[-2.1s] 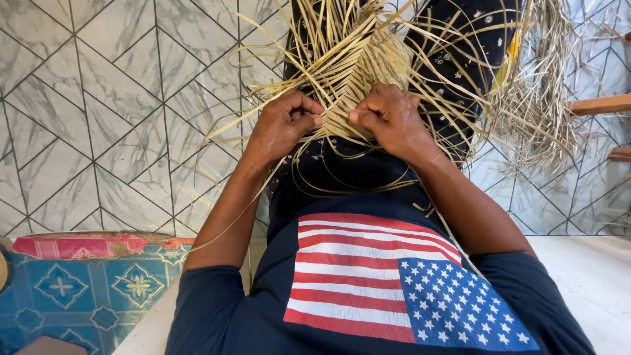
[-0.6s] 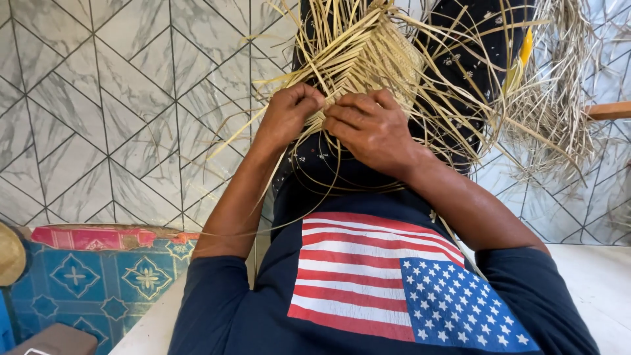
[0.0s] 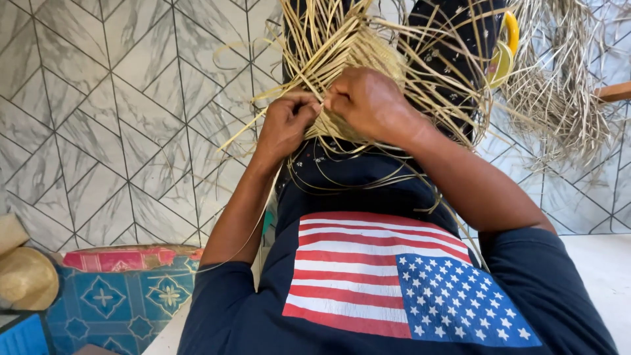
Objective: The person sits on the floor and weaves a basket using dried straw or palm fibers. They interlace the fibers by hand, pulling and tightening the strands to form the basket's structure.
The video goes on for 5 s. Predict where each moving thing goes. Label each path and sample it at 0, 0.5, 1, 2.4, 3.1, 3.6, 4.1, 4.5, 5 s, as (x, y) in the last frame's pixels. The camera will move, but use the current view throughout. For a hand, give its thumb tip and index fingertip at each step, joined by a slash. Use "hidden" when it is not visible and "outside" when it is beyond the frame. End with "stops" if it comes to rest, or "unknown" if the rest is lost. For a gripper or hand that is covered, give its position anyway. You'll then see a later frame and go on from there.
left hand: (316, 109)/(320, 109) (331, 113)/(319, 111) (322, 113)/(320, 116) (325, 109)/(323, 108) (333, 107)/(333, 107) (328, 99)/(331, 105) (334, 109)/(332, 108) (330, 104)/(331, 106) (340, 101)/(333, 112)
right hand: (333, 106)/(339, 109) (318, 85)/(331, 107) (318, 91)/(330, 88) (320, 106)/(327, 94) (376, 75)/(370, 77) (341, 104)/(353, 114) (334, 90)/(342, 93) (336, 103)/(349, 108) (361, 110)/(364, 103)

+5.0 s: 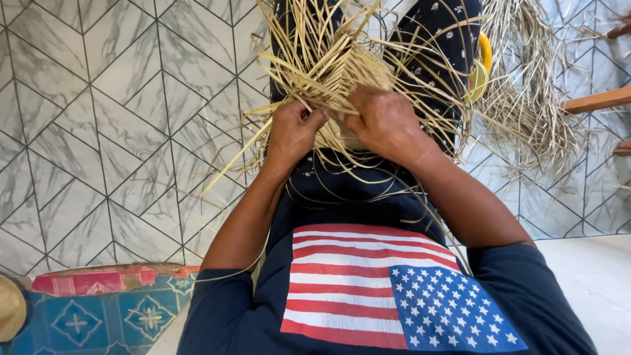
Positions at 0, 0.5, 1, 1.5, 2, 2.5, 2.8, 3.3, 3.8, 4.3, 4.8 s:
partly woven straw basket: (345, 87) (350, 89) (354, 90) (353, 91) (344, 97) (336, 95) (332, 94) (329, 93) (329, 95) (326, 95) (318, 98)
left hand: (330, 109)/(323, 119) (331, 111)/(324, 110) (333, 106)/(326, 107) (330, 100)/(327, 103) (323, 58)/(323, 68) (169, 32)/(172, 27) (152, 71)/(106, 60) (35, 125)/(52, 140) (289, 126)/(293, 121) (305, 116)/(301, 110) (306, 92)/(297, 84)
right hand: (350, 117)/(353, 111) (338, 95)/(348, 111) (511, 22)/(552, 15) (358, 114)/(357, 102) (338, 127)/(342, 123) (337, 129)/(336, 122) (332, 147)/(338, 114) (330, 149)/(333, 122) (331, 120)/(324, 106) (340, 97)/(334, 94) (331, 91)/(326, 93)

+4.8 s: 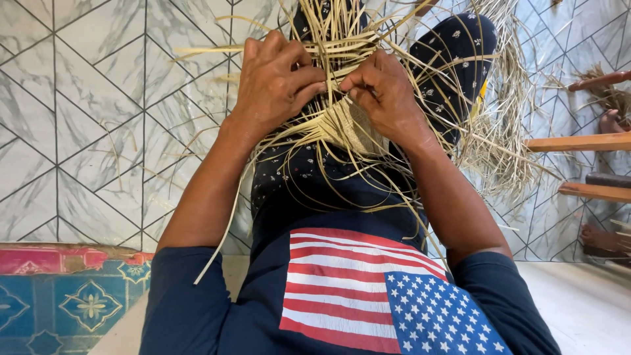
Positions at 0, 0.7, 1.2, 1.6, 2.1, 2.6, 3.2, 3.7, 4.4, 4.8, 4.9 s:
partly woven straw basket: (340, 94) (341, 92) (345, 94) (357, 93) (392, 82) (365, 82) (351, 92) (343, 101) (366, 39) (358, 42) (354, 42)
left hand: (331, 85)/(323, 76) (345, 67)/(319, 69) (344, 97)/(320, 99) (344, 99)/(337, 106) (353, 100)/(339, 98) (356, 159)/(371, 122) (314, 121)/(306, 118) (303, 137)/(299, 138) (311, 37)/(308, 43) (314, 43)/(308, 41) (316, 41)/(310, 36)
right hand: (353, 89)/(349, 90) (345, 84)/(349, 79) (357, 84)/(365, 89) (342, 105)/(348, 110) (228, 262)/(204, 234) (366, 107)/(374, 94) (356, 114)/(364, 114) (375, 84)/(381, 59) (416, 26)/(436, 18) (401, 58)/(419, 29) (389, 68)/(409, 33)

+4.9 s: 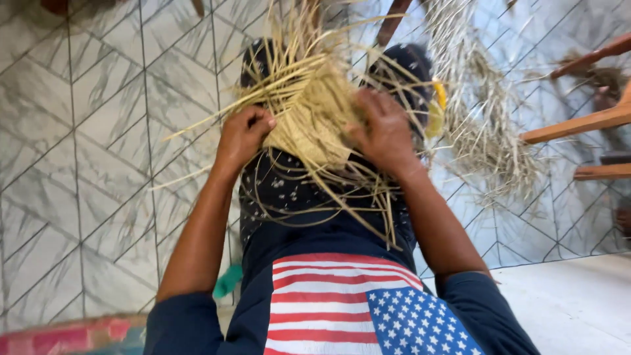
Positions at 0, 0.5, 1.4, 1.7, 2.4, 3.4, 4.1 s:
partly woven straw basket: (311, 113) (309, 114) (310, 119) (324, 118) (304, 132) (298, 139) (301, 144)
left hand: (277, 119)/(272, 115) (276, 120)/(274, 118) (275, 126)/(273, 122) (290, 129)/(288, 124) (287, 150)/(289, 147) (280, 156)/(282, 157) (282, 157)/(288, 151)
right hand: (347, 129)/(357, 98) (333, 131)/(342, 103) (332, 133)/(342, 107) (359, 149)/(361, 117) (310, 144)/(318, 153) (298, 137)/(315, 142) (292, 141)/(297, 139)

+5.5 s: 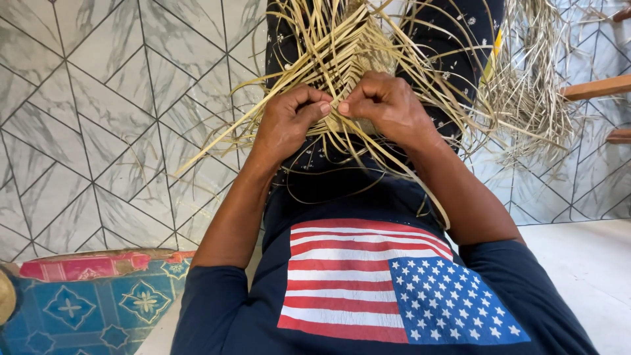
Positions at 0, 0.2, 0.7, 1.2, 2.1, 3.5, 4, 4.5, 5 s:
partly woven straw basket: (350, 74) (352, 74) (351, 71) (348, 76) (352, 82) (363, 68) (345, 75) (345, 75) (345, 81)
left hand: (331, 104)/(334, 101) (331, 107)/(334, 102) (326, 113)/(330, 103) (314, 111)/(317, 102) (307, 103)/(307, 105) (330, 82)/(322, 83) (321, 103)/(317, 102) (315, 108)/(318, 102) (318, 109)/(321, 104)
right hand: (342, 106)/(348, 113) (353, 105)/(361, 116) (341, 111)/(342, 111) (336, 126)/(344, 128) (464, 194)/(468, 166) (364, 176)/(381, 124) (439, 167)/(437, 126) (525, 140)/(541, 117) (352, 128)/(343, 122)

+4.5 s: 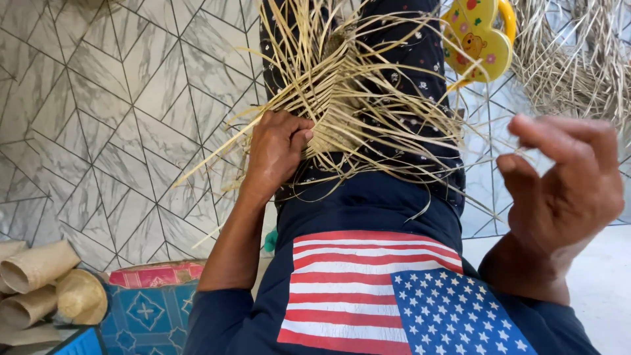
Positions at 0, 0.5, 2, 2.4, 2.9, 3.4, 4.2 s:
right hand: (498, 153)/(513, 128) (336, 150)/(327, 146) (323, 135)/(332, 136) (323, 138)/(333, 138) (315, 138)/(327, 136) (311, 141)/(325, 138) (312, 115)/(315, 118)

